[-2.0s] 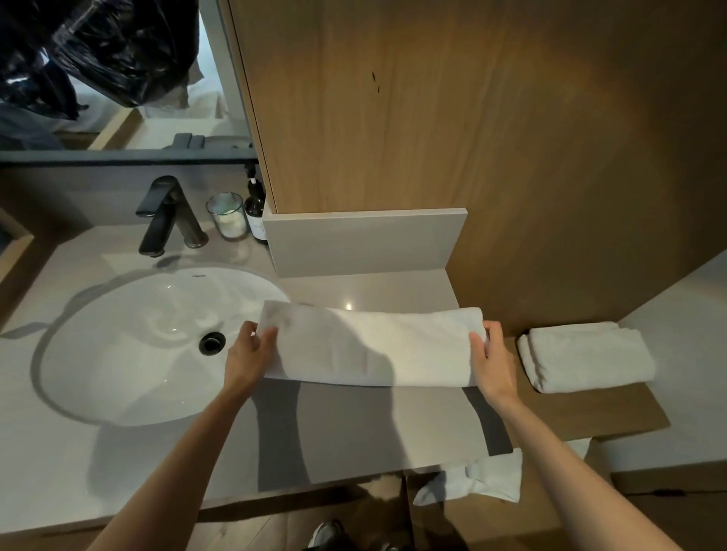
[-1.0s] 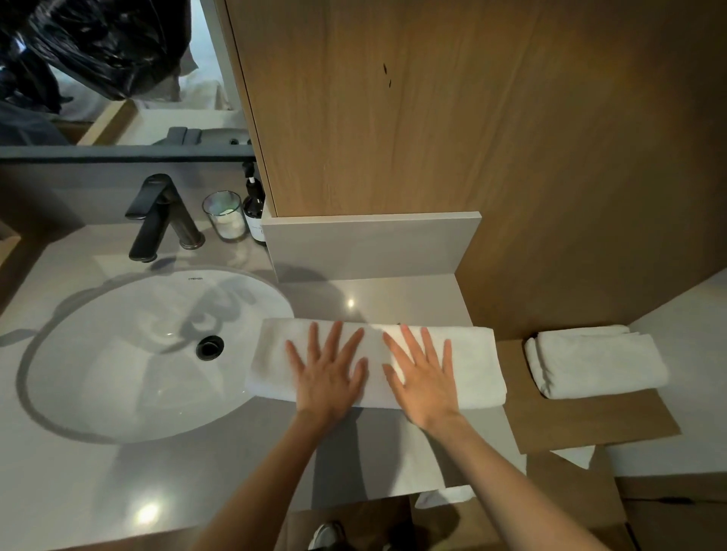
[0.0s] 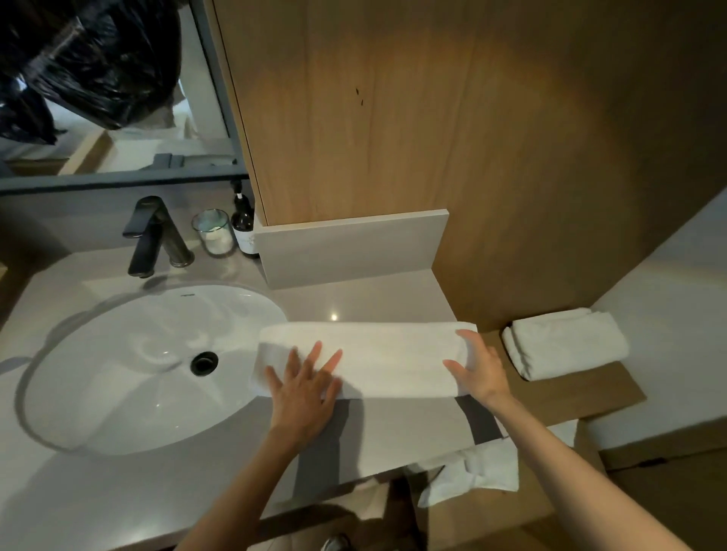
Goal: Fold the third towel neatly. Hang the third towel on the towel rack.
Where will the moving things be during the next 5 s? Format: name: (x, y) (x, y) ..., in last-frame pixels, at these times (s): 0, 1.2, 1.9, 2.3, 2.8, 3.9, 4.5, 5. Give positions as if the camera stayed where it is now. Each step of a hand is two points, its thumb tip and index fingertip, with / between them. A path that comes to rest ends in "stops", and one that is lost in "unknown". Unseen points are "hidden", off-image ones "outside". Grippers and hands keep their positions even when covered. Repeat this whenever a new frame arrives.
white folded towel: (369, 359) outside hidden hidden hidden hidden hidden hidden
left hand: (339, 379)/(336, 351) outside unknown
right hand: (444, 360)/(457, 334) outside unknown

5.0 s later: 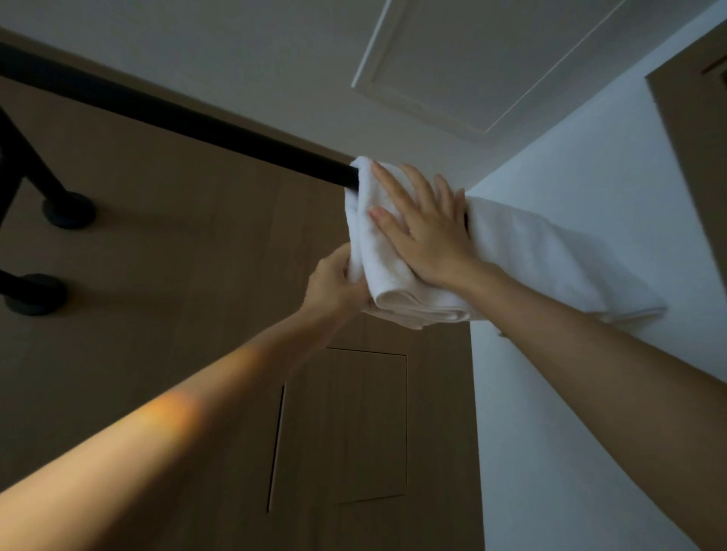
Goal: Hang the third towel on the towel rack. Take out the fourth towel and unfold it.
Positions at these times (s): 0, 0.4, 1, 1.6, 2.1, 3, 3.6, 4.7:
white folded towel: (403, 244) (417, 244) (428, 245) (432, 252) hidden hidden hidden hidden
left hand: (387, 275)/(381, 258) (422, 271)/(398, 264) (403, 287)/(384, 279) (314, 464)/(303, 392) outside unknown
right hand: (377, 207)/(378, 163) (399, 207)/(394, 164) (431, 235)/(431, 195) (430, 472)/(416, 397) outside unknown

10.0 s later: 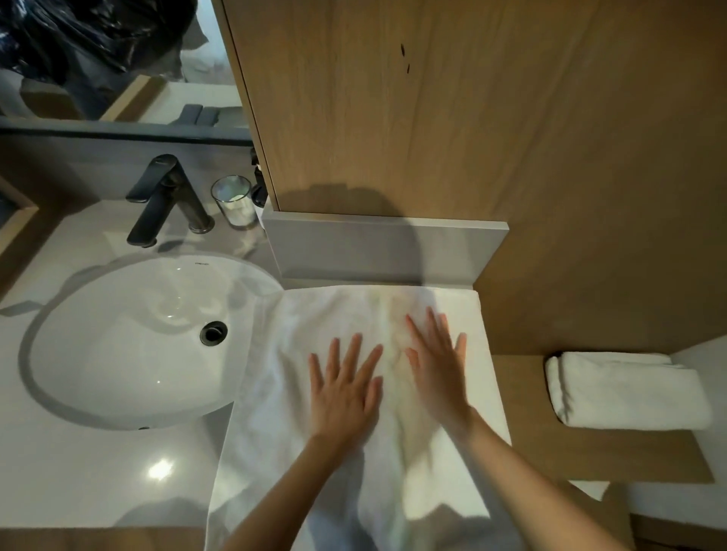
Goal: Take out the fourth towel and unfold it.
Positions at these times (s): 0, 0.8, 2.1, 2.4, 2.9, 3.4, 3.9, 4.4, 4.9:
white hand towel with label: (369, 415) (371, 424) (365, 425) (364, 415) (396, 431) (405, 432) (396, 428) (387, 411) (386, 417)
left hand: (376, 377)/(376, 344) (349, 431)/(345, 390) (250, 479)/(233, 454) (193, 416)/(190, 400) (310, 435)/(312, 419) (363, 468)/(377, 452) (310, 408)/(324, 388) (335, 427)/(346, 412) (330, 442)/(340, 398)
right hand: (405, 345)/(408, 315) (400, 432)/(403, 389) (442, 499)/(430, 466) (372, 399)/(361, 367) (381, 460)/(373, 427) (440, 523)/(442, 515) (365, 389)/(371, 392) (381, 446)/(366, 427) (388, 527)/(370, 523)

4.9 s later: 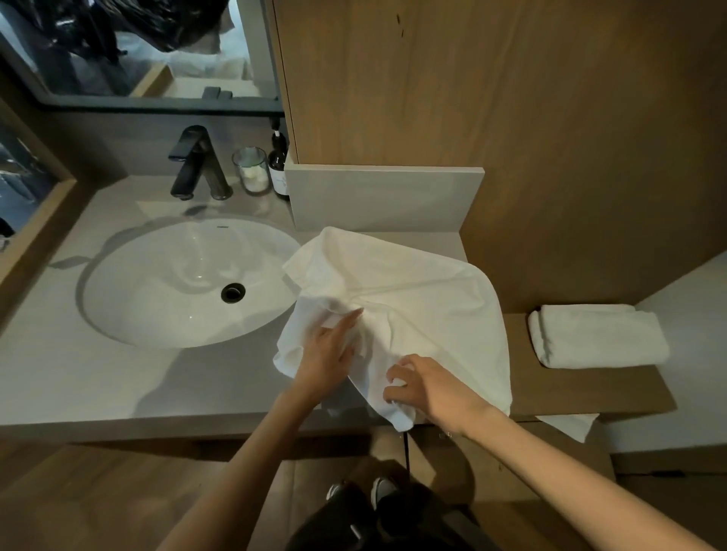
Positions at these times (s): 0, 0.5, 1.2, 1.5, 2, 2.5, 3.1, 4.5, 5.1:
white hand towel with label: (395, 320) (392, 308) (403, 305) (431, 281) (462, 257) (491, 250) (524, 221) (683, 283) (649, 498)
left hand: (351, 343)/(357, 309) (322, 351)/(317, 337) (361, 262)/(351, 269) (409, 209)/(403, 219) (439, 162)/(455, 172) (469, 156)/(461, 161) (394, 165)/(400, 162) (518, 75)/(542, 49) (333, 201)/(366, 156)
right hand: (402, 403)/(387, 400) (403, 346)/(397, 338) (397, 283)/(385, 284) (415, 216)/(417, 215) (440, 169)/(463, 136) (485, 137)/(505, 132) (647, 53)/(657, 55) outside outside

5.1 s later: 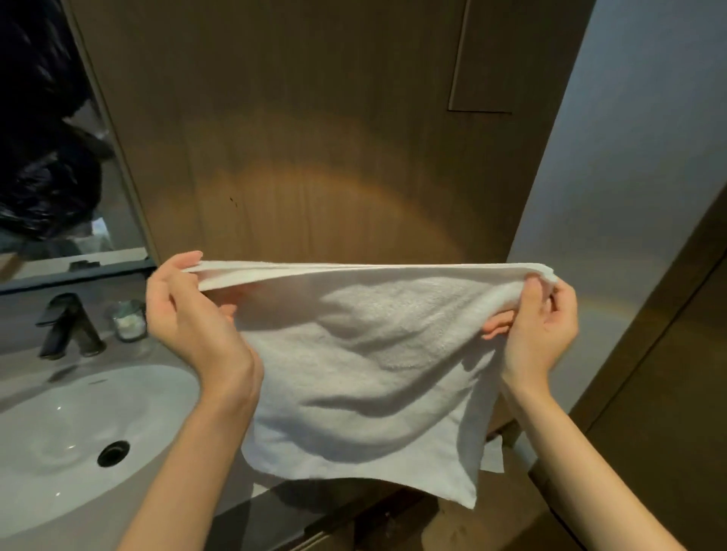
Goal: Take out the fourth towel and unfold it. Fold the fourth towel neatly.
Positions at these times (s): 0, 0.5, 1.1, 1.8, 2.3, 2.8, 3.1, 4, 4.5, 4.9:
white hand towel with label: (369, 369) (303, 428) (290, 409) (287, 395) (291, 398) (289, 391) (294, 406) (290, 412) (291, 407) (286, 410)
left hand: (192, 284)/(200, 260) (192, 357)/(197, 342) (197, 341)/(196, 348) (269, 353)/(262, 339) (253, 356)/(240, 348) (261, 367)/(253, 351) (249, 373)/(236, 358) (249, 407)/(237, 387) (264, 423)/(260, 400) (246, 436)/(239, 414)
right hand: (539, 280)/(529, 278) (396, 337)/(394, 340) (345, 322)/(342, 321) (286, 349)/(284, 340) (313, 336)/(318, 324) (313, 339)/(304, 325) (317, 347)/(319, 335) (328, 373)/(334, 356) (314, 414)/(309, 391) (360, 400)/(371, 379)

